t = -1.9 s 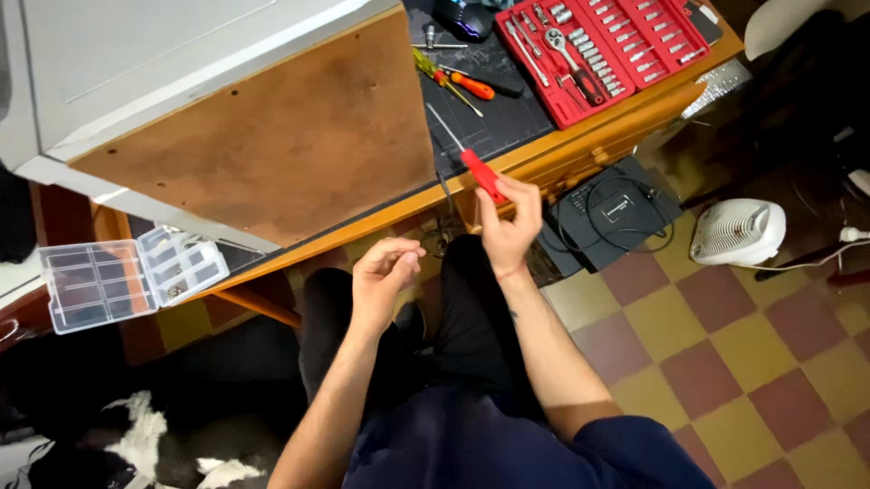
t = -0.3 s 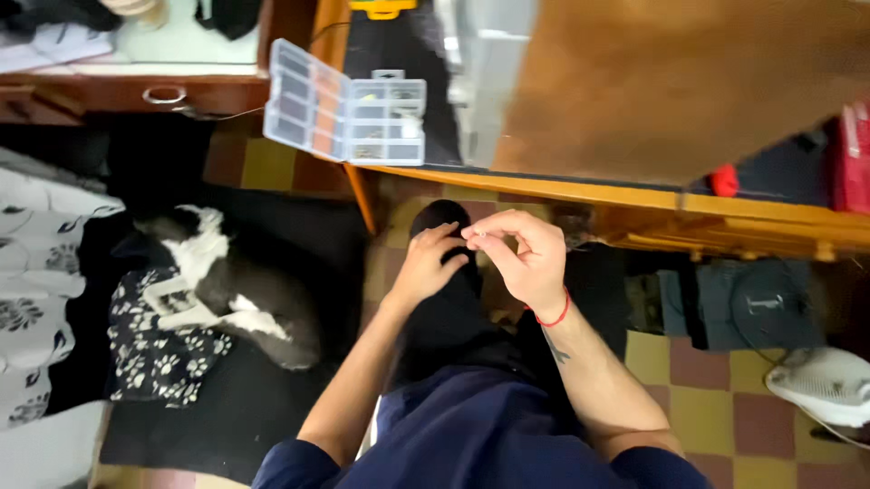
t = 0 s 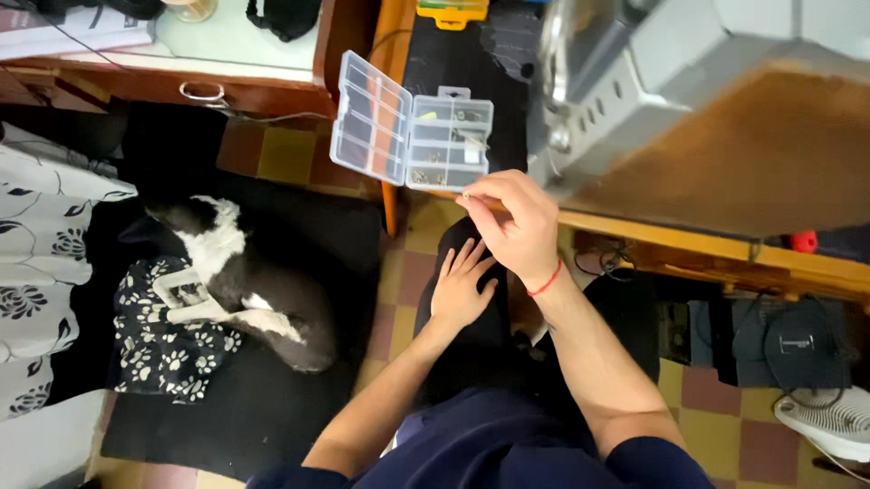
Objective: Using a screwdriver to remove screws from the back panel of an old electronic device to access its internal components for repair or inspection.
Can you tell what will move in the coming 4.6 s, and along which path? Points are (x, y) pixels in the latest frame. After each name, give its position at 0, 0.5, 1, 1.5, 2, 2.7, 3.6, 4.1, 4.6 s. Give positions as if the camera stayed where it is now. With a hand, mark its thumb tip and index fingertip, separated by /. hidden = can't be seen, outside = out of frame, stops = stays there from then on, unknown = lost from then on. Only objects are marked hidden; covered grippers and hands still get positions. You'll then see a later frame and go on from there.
small metal screw: (459, 198) (422, 149) hidden hidden hidden hidden hidden hidden hidden
left hand: (497, 281)/(496, 261) (492, 269)/(482, 231) (493, 268)/(485, 228) (498, 263)/(492, 232) (510, 265)/(511, 250) (627, 238)/(646, 204) (590, 194)/(611, 168) (590, 200)/(612, 172) (635, 227)/(635, 166)
right hand: (463, 193)/(465, 192) (427, 147)/(427, 143) (387, 300)/(395, 289) (533, 330)/(527, 329) (764, 308)/(758, 299) (854, 279)/(867, 256) outside (858, 253)/outside (825, 256)/(861, 231)

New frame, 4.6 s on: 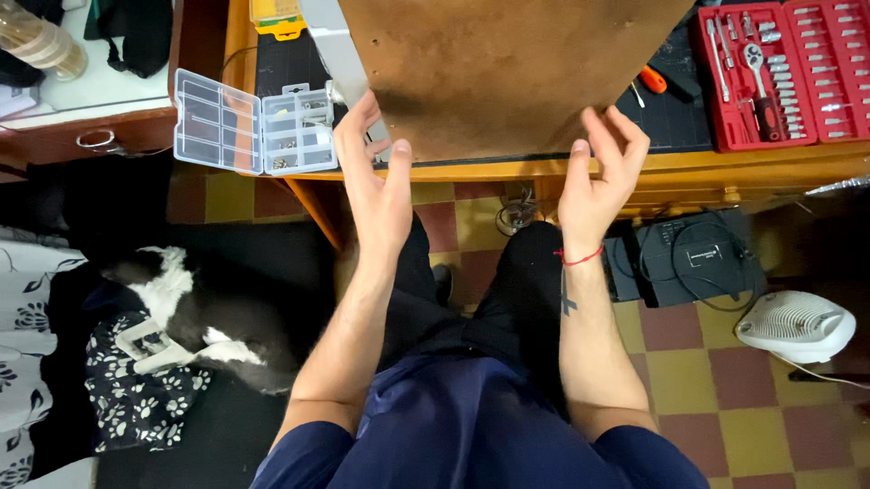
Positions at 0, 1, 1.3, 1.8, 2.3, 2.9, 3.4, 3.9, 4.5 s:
red-handled screwdriver: (611, 121) (611, 121) (611, 121) (667, 123) (514, 195) (420, 175) (389, 180) (375, 173) (378, 177)
left hand: (399, 148)/(369, 97) (487, 248)/(488, 247) (439, 245)/(442, 244) (446, 246)/(448, 245) (433, 239)/(439, 216) (372, 148)/(362, 107) (357, 135)/(383, 107) (371, 125)/(397, 125) (373, 129)/(399, 129)
right hand: (583, 144)/(587, 114) (626, 152)/(650, 130) (605, 134)/(629, 117) (659, 158)/(661, 159) (523, 237)/(552, 223) (426, 220)/(452, 206) (389, 220)/(406, 209) (368, 224)/(348, 214) (355, 245)/(341, 251)

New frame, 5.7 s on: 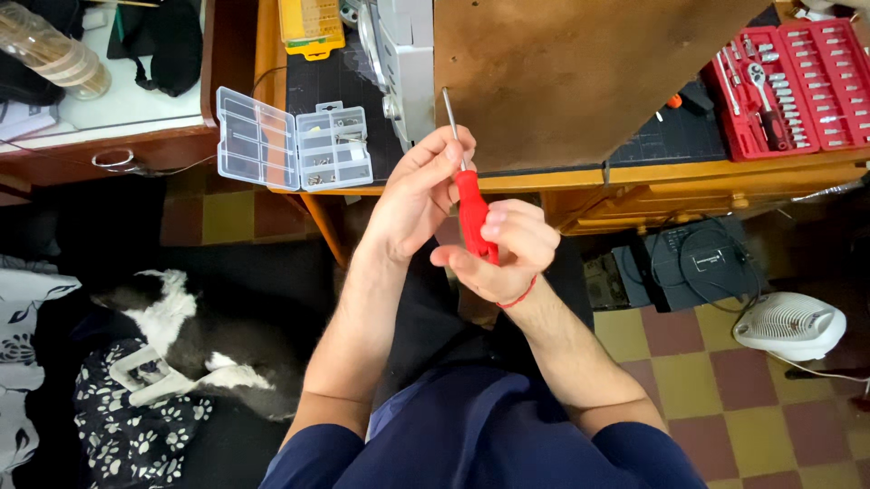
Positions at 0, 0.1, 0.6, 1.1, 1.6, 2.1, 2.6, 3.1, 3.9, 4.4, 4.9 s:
left hand: (455, 146)/(472, 145) (454, 144)/(471, 146) (454, 150)/(473, 122) (452, 145)/(466, 140) (459, 146)/(482, 123) (453, 148)/(476, 124) (456, 147)/(478, 122) (456, 148)/(478, 123) (451, 146)/(473, 120) (450, 151)/(467, 151) (453, 152)/(471, 151)
right hand: (444, 250)/(449, 264) (449, 249)/(454, 268) (443, 243)/(448, 238) (440, 234)/(467, 241) (447, 245)/(443, 259) (448, 241)/(445, 258) (451, 241)/(450, 254) (453, 245)/(449, 255) (440, 250)/(448, 253) (441, 238)/(442, 261) (441, 245)/(436, 252)

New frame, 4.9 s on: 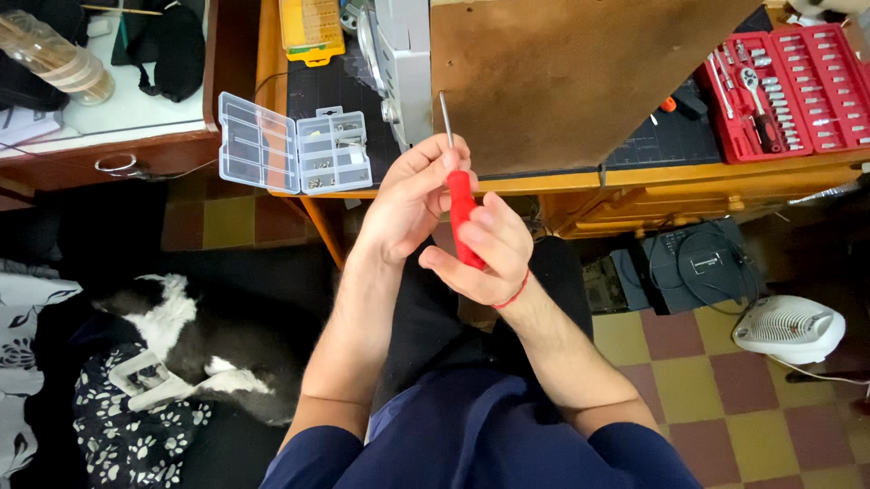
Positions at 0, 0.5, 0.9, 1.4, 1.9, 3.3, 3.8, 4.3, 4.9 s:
red-handled screwdriver: (458, 179) (460, 179) (470, 207) (469, 212) (456, 216) (460, 214) (451, 214) (459, 212) (443, 212)
left hand: (452, 153)/(470, 153) (454, 154)/(483, 143) (468, 189)/(485, 176) (473, 197)/(475, 184) (442, 173)/(462, 169) (450, 165)/(454, 145) (450, 162)/(448, 169) (446, 161)/(461, 159) (441, 158)/(447, 160)
right hand: (440, 245)/(435, 252) (450, 242)/(439, 243) (456, 271)/(454, 264) (474, 249)/(481, 209) (467, 246)/(453, 212) (473, 229)/(453, 196) (442, 227)/(451, 188) (448, 250)/(463, 236) (444, 263)/(422, 264)

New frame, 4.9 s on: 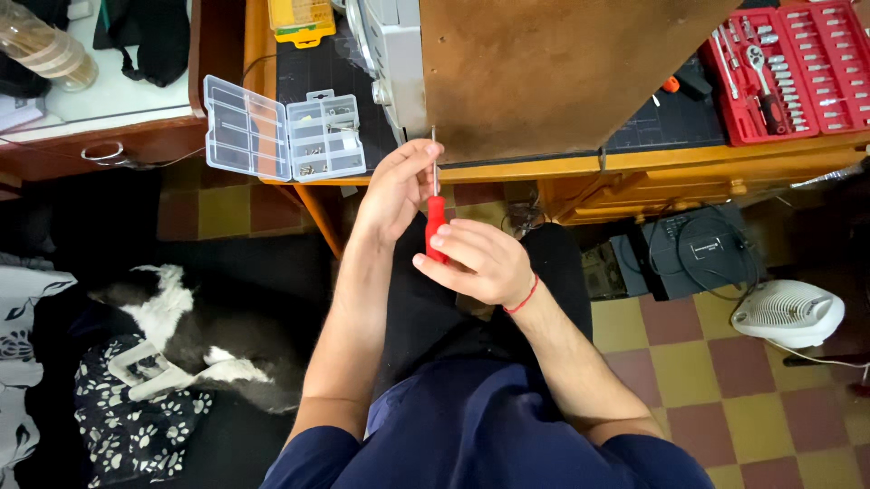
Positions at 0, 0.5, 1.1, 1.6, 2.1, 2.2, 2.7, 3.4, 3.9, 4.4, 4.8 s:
red-handled screwdriver: (436, 204) (438, 205) (442, 203) (461, 199) (488, 189) (498, 187) (510, 178) stops
left hand: (434, 147)/(441, 149) (436, 153)/(446, 153) (435, 151)/(450, 149) (443, 153)/(459, 144) (429, 131)/(431, 126) (430, 129)/(432, 125) (427, 128)/(429, 129) (425, 130)/(428, 129) stops
right hand: (436, 257)/(414, 258) (426, 263)/(408, 261) (427, 263)/(421, 266) (448, 237)/(462, 208) (497, 212)/(487, 217) (506, 211)/(501, 219) (516, 198)/(510, 206) stops

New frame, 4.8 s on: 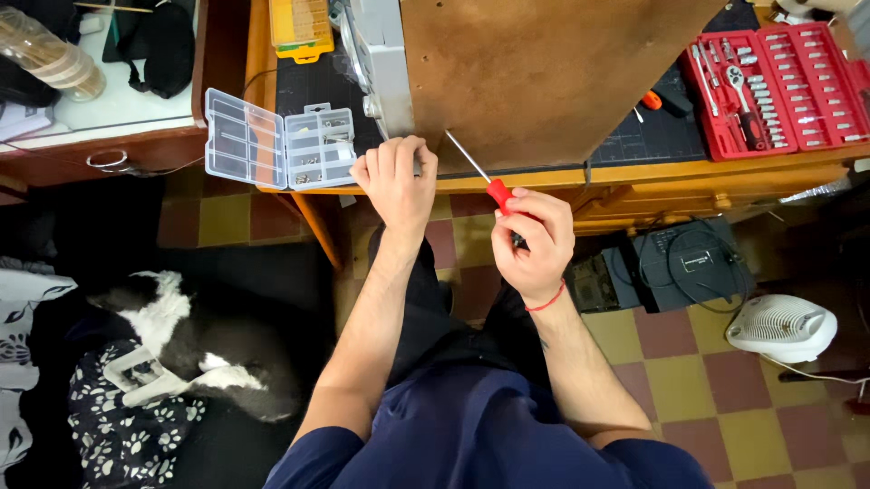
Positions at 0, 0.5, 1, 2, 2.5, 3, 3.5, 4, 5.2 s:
red-handled screwdriver: (496, 189) (496, 189) (496, 189) (499, 189) (508, 184) (508, 181) (512, 185) (541, 183) (637, 124)
left hand: (414, 146)/(419, 143) (414, 145)/(418, 142) (415, 146)/(418, 142) (414, 145)/(417, 142) (417, 149)/(417, 148) (411, 144)/(415, 140) (417, 143)/(417, 141) (417, 145)/(419, 143) (476, 161)/(473, 162)
right hand: (503, 206)/(499, 218) (502, 207)/(498, 219) (503, 206)/(500, 219) (506, 207)/(505, 211) (513, 204)/(529, 192) (512, 201)/(531, 188) (516, 206)/(537, 191) (551, 205)/(567, 183) (634, 147)/(650, 132)

